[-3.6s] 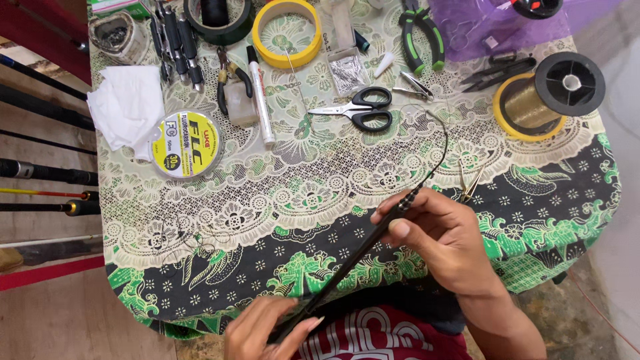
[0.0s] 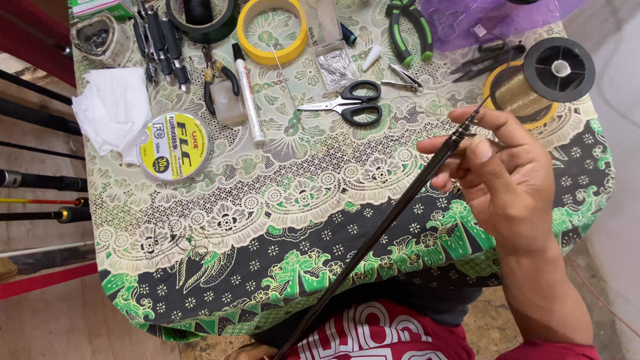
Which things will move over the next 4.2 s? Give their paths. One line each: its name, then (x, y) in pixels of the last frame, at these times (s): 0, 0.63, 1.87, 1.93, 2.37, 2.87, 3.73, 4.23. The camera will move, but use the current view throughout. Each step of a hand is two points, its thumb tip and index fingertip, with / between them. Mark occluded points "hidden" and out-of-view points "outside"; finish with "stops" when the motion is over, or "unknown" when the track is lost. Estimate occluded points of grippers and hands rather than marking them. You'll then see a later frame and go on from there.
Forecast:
right hand: (475, 144)/(456, 120) (466, 195)/(472, 170) (424, 190)/(420, 186) (447, 194)/(443, 183) (490, 198)/(489, 203) (474, 202)/(458, 177) outside outside

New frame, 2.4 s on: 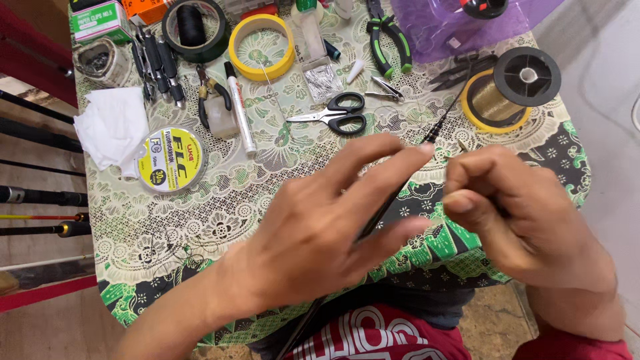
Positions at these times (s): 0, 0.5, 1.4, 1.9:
left hand: (422, 224)/(416, 152) (386, 185)/(391, 178) (182, 238)/(191, 231) outside
right hand: (454, 193)/(455, 199) (434, 195)/(422, 175) (622, 211)/(612, 209) outside

